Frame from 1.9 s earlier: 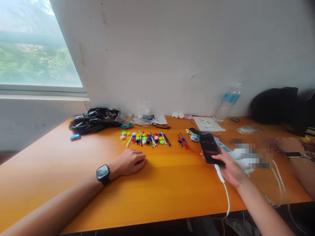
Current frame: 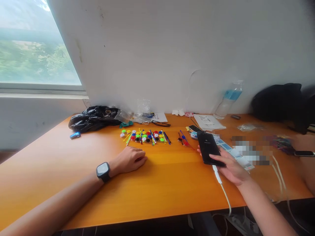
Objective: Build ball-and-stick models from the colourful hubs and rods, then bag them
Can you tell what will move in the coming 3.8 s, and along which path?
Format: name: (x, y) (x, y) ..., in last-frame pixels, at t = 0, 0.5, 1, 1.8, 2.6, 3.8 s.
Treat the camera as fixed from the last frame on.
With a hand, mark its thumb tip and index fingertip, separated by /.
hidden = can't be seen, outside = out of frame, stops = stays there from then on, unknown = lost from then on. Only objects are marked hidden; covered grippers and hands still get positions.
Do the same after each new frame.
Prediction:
black smartphone with white cable: (210, 148) (210, 150) (210, 149) (215, 153) (212, 151) (210, 150)
right hand: (211, 153)/(207, 142) (212, 150)/(206, 141) (219, 145)/(207, 141) (217, 144)/(216, 135) (220, 143)/(214, 138) (222, 145)/(213, 137)

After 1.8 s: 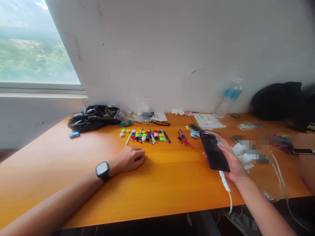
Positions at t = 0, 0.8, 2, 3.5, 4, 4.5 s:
black smartphone with white cable: (215, 151) (212, 150) (210, 148) (222, 164) (222, 165) (222, 167)
left hand: (145, 156)/(138, 161) (145, 156)/(138, 161) (145, 156)/(138, 161) (145, 156)/(138, 161) (141, 148)/(136, 153) (123, 134)/(125, 133)
right hand: (216, 143)/(216, 134) (220, 142)/(214, 137) (222, 144)/(212, 136) (219, 147)/(214, 145) unknown

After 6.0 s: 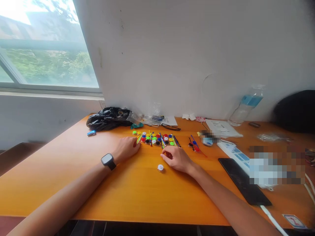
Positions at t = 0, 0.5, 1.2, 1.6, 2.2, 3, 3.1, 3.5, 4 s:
white round hub: (160, 168) (160, 168) (160, 168) (160, 168) (159, 163) (158, 160) stops
white rod: (139, 139) (140, 139) (159, 151) (160, 159) (156, 164) (158, 160) stops
left hand: (139, 143)/(134, 147) (139, 142)/(137, 146) (152, 153)/(152, 155) (154, 160)/(155, 162) (159, 164)/(156, 166) (158, 162)/(158, 161) (158, 162)/(158, 162) (159, 165)/(157, 165) (156, 156)/(156, 156)
right hand: (163, 155)/(165, 157) (163, 155)/(165, 157) (166, 151)/(162, 149) (161, 158)/(162, 158) (159, 162)/(162, 163) (158, 157)/(159, 156) (159, 157)/(159, 156) (158, 158)/(158, 156) (163, 150)/(164, 151)

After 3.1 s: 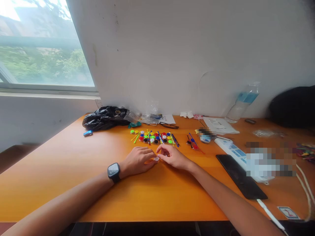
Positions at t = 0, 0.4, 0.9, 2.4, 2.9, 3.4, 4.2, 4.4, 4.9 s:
white round hub: (157, 159) (157, 159) (156, 159) (156, 159) (156, 159) (154, 160) (182, 137) hidden hidden
lime green round hub: (132, 132) (132, 132) (132, 132) (130, 135) (130, 137) stops
left hand: (156, 161)/(156, 160) (157, 164)/(155, 163) (155, 155)/(154, 154) (135, 136)/(134, 134) (135, 138)/(135, 139) (138, 139)/(135, 139) (135, 139)/(134, 140) stops
right hand: (157, 155)/(157, 154) (157, 156)/(156, 155) (162, 149)/(162, 150) unknown

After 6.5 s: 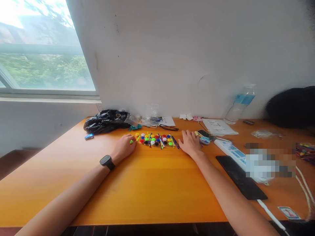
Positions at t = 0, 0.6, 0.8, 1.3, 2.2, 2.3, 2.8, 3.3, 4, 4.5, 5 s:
lime green round hub: (131, 142) (130, 142) (130, 141) (152, 147) (158, 160) stops
lime green rod: hidden hidden hidden (161, 145) (159, 166) (158, 162) (160, 155) (158, 156) (159, 160) stops
left hand: (135, 141)/(136, 143) (134, 140)/(135, 142) (134, 139)/(134, 142) (158, 148)/(160, 149) (156, 160)/(158, 160) (156, 159)/(156, 160) (154, 156)/(150, 158) (153, 154)/(144, 160) (157, 165)/(161, 161) (160, 171)/(160, 165) (150, 148)/(153, 147)
right hand: (180, 139)/(182, 133) (178, 139)/(181, 136) (178, 139)/(181, 136) (175, 130)/(171, 130) (163, 166)/(164, 167) (162, 161)/(162, 163) (160, 156)/(158, 155) (162, 156)/(163, 157) (162, 161)/(164, 160) (160, 159)/(163, 159) (164, 151)/(180, 165)

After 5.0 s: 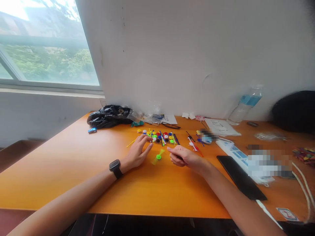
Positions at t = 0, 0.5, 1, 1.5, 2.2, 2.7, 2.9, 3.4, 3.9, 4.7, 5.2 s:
lime green round hub: (158, 157) (158, 157) (158, 157) (158, 157) (158, 157) (158, 157) (158, 157) (158, 157) (158, 157) (185, 135) hidden
lime green rod: (158, 157) (158, 157) (158, 157) (158, 157) (158, 157) (158, 157) (158, 157) (158, 157) (158, 157) (185, 134) hidden
yellow round hub: (139, 131) (139, 131) (139, 131) (139, 131) (139, 131) (139, 131) (139, 131) (137, 136) (145, 148) (161, 165) (163, 164)
yellow rod: (131, 143) (131, 143) (138, 138) (133, 132) (136, 133) (136, 132) (136, 133) (136, 135) (145, 147) (161, 161) (161, 160)
left hand: (152, 144)/(154, 143) (138, 141)/(139, 135) (132, 141)/(132, 144) (130, 137)/(130, 139) (134, 135)/(136, 134) (135, 135)/(137, 135) (135, 135)/(137, 135) (131, 138)/(130, 141) (136, 148)/(135, 150) (147, 162)/(151, 166) (150, 161)/(153, 164)
right hand: (166, 148)/(180, 162) (169, 139)/(174, 150) (168, 140)/(170, 153) (167, 141)/(168, 154) (167, 143)/(168, 154) (165, 144)/(167, 156) (165, 145)/(167, 157) (169, 141)/(170, 152) (166, 146)/(168, 152) (186, 135)/(184, 136) (175, 144)/(176, 146)

